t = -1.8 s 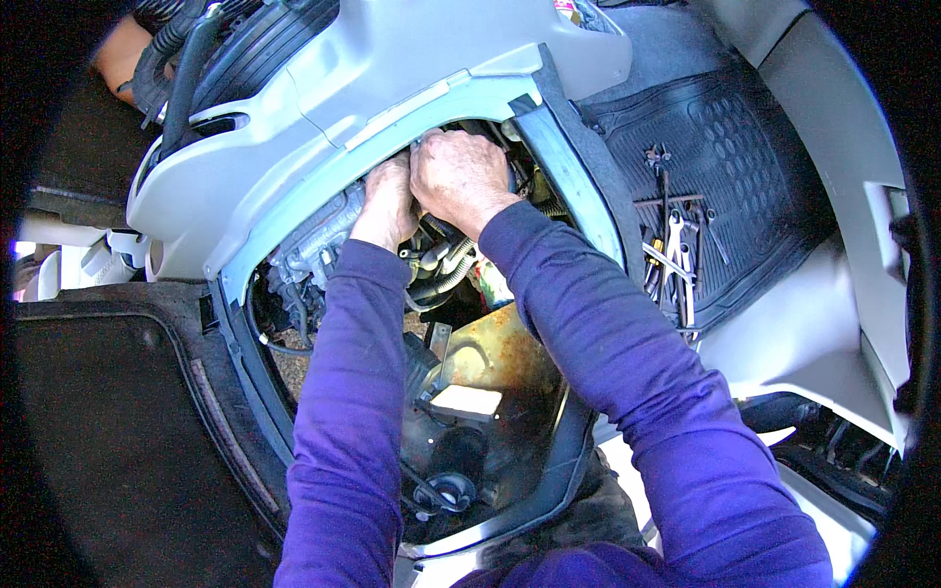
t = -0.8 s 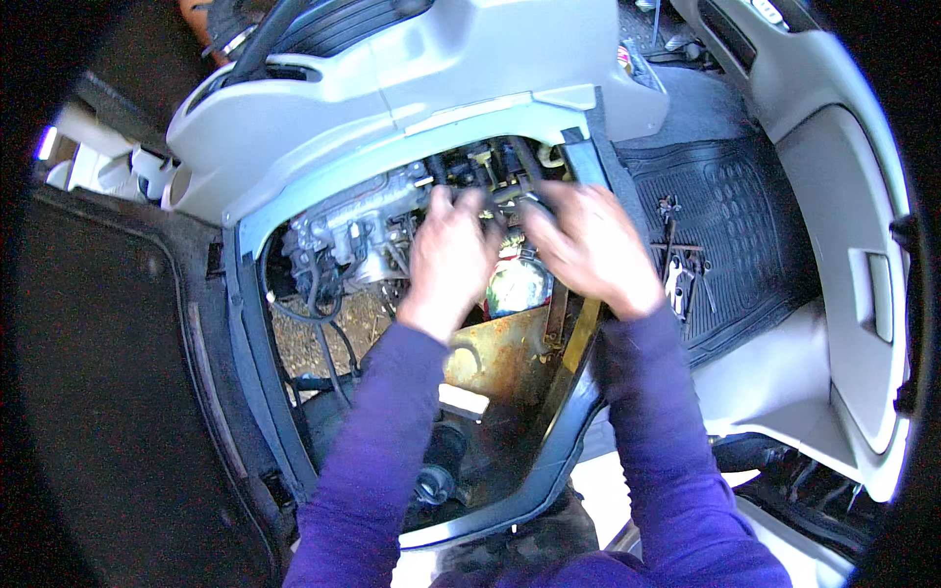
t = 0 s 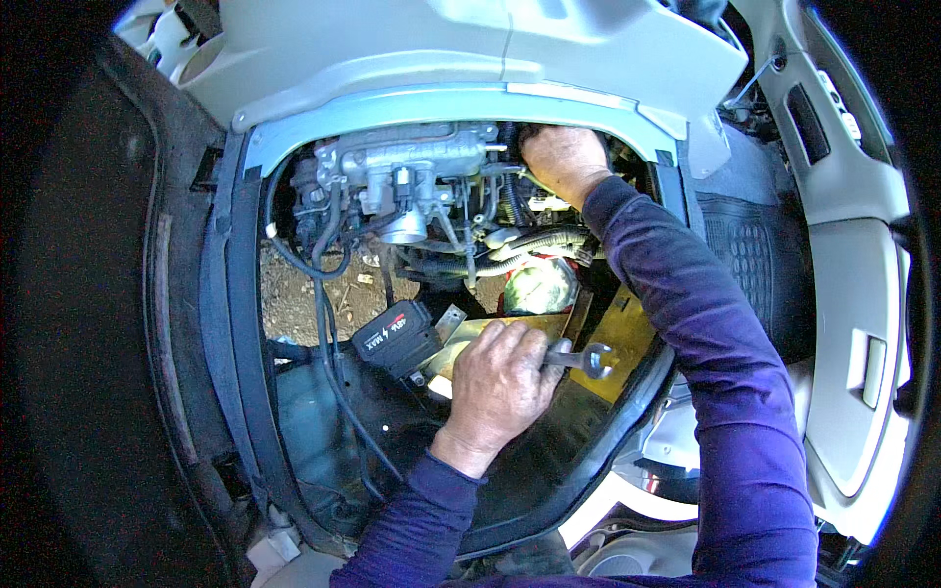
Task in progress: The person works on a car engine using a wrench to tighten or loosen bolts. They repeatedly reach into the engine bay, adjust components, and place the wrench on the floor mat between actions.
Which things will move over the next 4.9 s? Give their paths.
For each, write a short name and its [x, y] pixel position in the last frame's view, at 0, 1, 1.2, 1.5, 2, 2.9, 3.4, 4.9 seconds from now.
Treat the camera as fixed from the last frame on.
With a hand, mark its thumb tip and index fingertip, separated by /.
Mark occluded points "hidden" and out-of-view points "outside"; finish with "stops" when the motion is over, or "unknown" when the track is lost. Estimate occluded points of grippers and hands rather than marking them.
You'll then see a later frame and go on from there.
silver open-end wrench: [568, 360] [607, 382] [604, 379] [597, 374] [595, 381] [579, 382] [562, 379] [525, 173]
left hand: [559, 352]/[536, 354] [594, 379]/[574, 375] [589, 376]/[569, 372] [585, 378]/[567, 370] [584, 383]/[565, 376] [583, 368]/[555, 381] [575, 366]/[545, 380] [527, 145]/[529, 157]
right hand: [543, 158]/[545, 156] [541, 137]/[544, 137] [539, 132]/[542, 130] [536, 134]/[537, 131] [541, 138]/[545, 138] [538, 134]/[539, 131] [526, 127]/[528, 118] [553, 183]/[553, 187]

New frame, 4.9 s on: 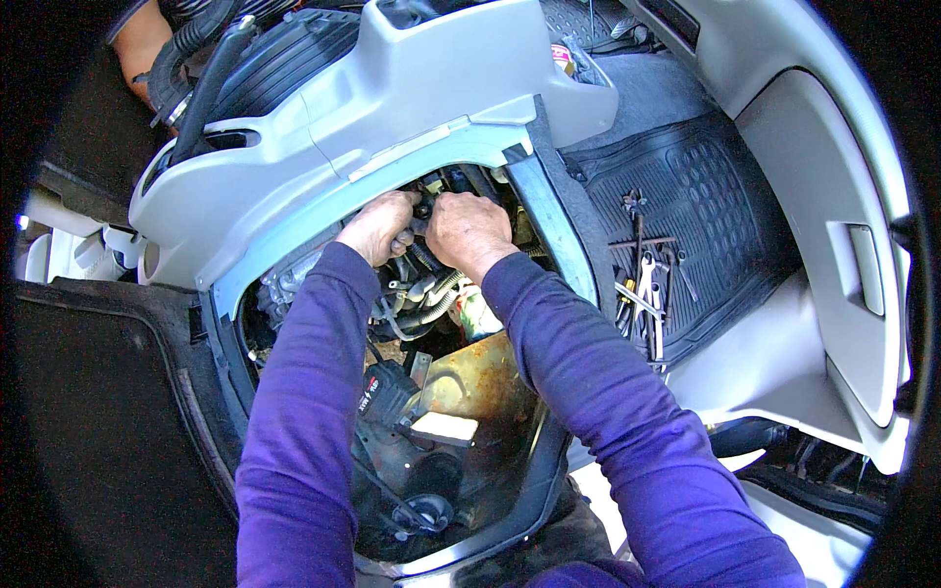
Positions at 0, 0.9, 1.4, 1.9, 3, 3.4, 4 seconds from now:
left hand: [413, 199]/[418, 208] [416, 201]/[420, 207] [417, 198]/[421, 208] [414, 202]/[417, 208] [428, 218]/[433, 212] [409, 212]/[409, 221] [406, 200]/[415, 197]
right hand: [441, 224]/[449, 224] [432, 210]/[446, 215] [434, 240]/[441, 236] [431, 237]/[442, 234] [420, 201]/[428, 201] [433, 234]/[449, 233] [440, 247]/[441, 242]

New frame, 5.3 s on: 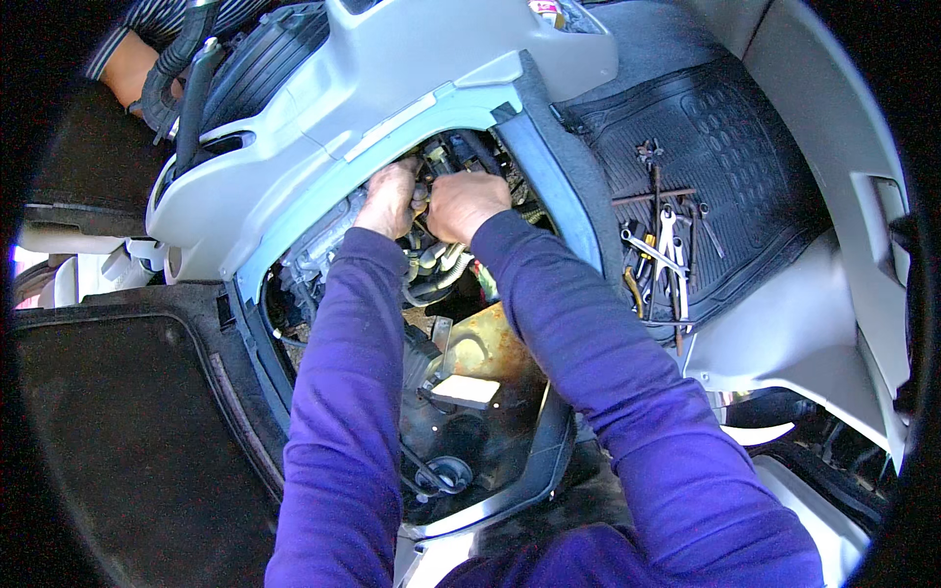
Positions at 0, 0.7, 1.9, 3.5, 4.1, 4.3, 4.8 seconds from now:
silver open-end wrench: [421, 204] hidden [411, 175] hidden hidden hidden [427, 197]
left hand: [412, 160]/[413, 167] [391, 160]/[407, 159] [401, 155]/[415, 155] [410, 163]/[420, 165] [426, 169]/[427, 174] [427, 189]/[420, 184] [422, 163]/[428, 168]
right hand: [435, 210]/[449, 205] [410, 181]/[421, 182] [413, 180]/[427, 181] [416, 167]/[433, 170] [441, 203]/[447, 202] stops

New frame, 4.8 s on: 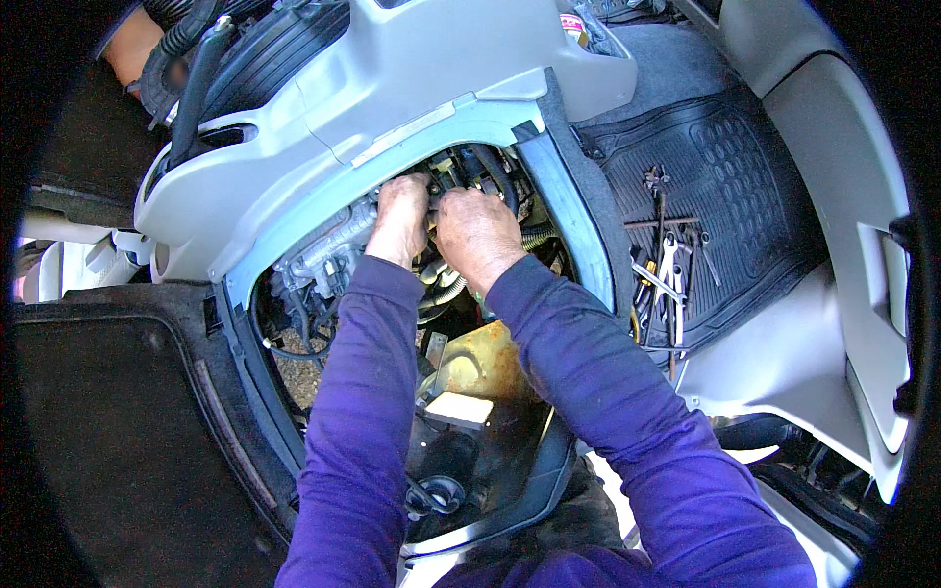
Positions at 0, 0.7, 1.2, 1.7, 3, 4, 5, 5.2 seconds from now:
silver open-end wrench: [432, 210] [418, 172] hidden hidden [445, 214] [503, 397] [547, 427] [547, 427]
left hand: [428, 173]/[433, 179] [413, 171]/[424, 172] [417, 167]/[428, 167] [414, 168]/[419, 168] [428, 174]/[438, 178] [505, 366]/[495, 381] [553, 400]/[537, 406] [556, 404]/[537, 405]
right hand: [450, 216]/[454, 216] [422, 176]/[439, 182] [422, 188]/[431, 187] [424, 185]/[432, 184] [451, 217]/[471, 210] [439, 170]/[435, 159] [431, 159]/[433, 150] [430, 159]/[432, 150]

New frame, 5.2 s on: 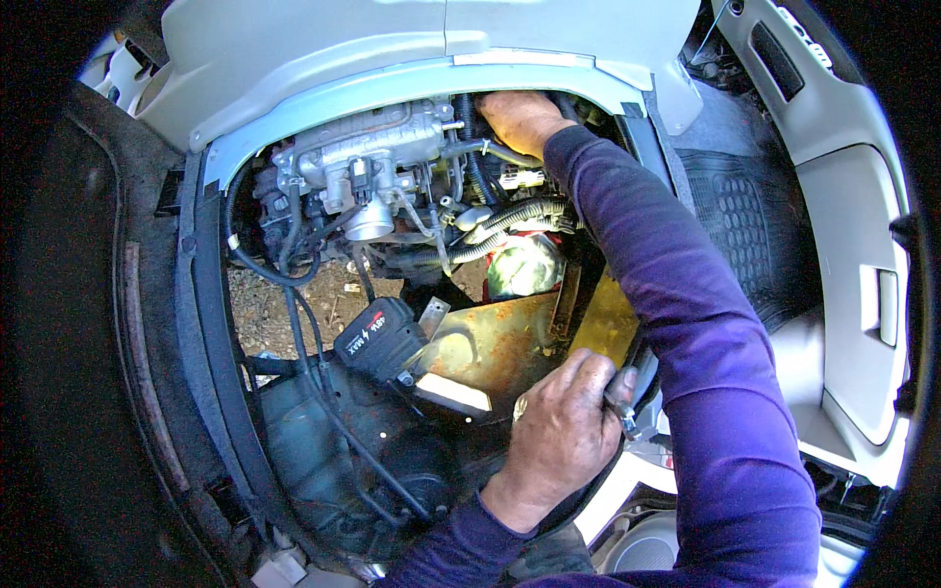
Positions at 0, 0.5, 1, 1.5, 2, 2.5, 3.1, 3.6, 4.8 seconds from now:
silver open-end wrench: [616, 407] [622, 406] [624, 404] [618, 403] [610, 405] [596, 402] [529, 237] [485, 150] [468, 143]
left hand: [631, 379]/[607, 380] [630, 374]/[608, 377] [629, 374]/[610, 378] [625, 374]/[602, 378] [621, 371]/[602, 379] [617, 371]/[592, 383] [523, 253]/[514, 236] [474, 129]/[477, 147] [473, 111]/[477, 123]
right hand: [490, 112]/[489, 107] [499, 113]/[498, 110] [501, 119]/[503, 119] [503, 121]/[503, 119] [501, 120]/[497, 119] [493, 126]/[492, 124] [571, 218]/[579, 222] [504, 168]/[518, 161] [502, 151]/[515, 143]

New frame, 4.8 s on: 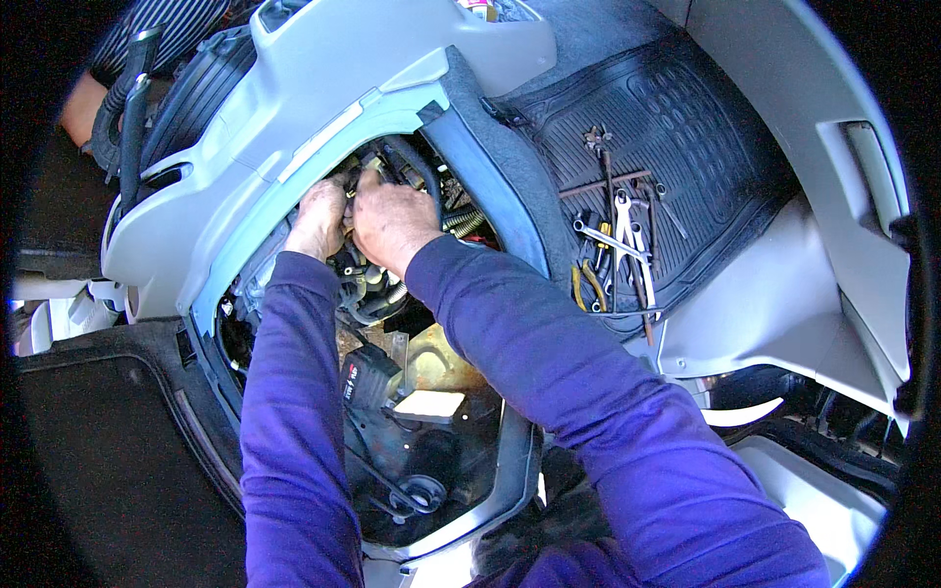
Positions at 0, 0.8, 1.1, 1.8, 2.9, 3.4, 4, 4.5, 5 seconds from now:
silver open-end wrench: [348, 210] [353, 210] hidden hidden hidden [363, 186] [379, 207] [376, 202] [380, 209]
right hand: [366, 210]/[379, 190] [374, 229]/[380, 221] [360, 198]/[365, 197] [360, 192]/[375, 190] [350, 180]/[366, 182] [363, 190]/[365, 180] [390, 176]/[393, 168] [386, 181]/[391, 179] [395, 192]/[401, 191]

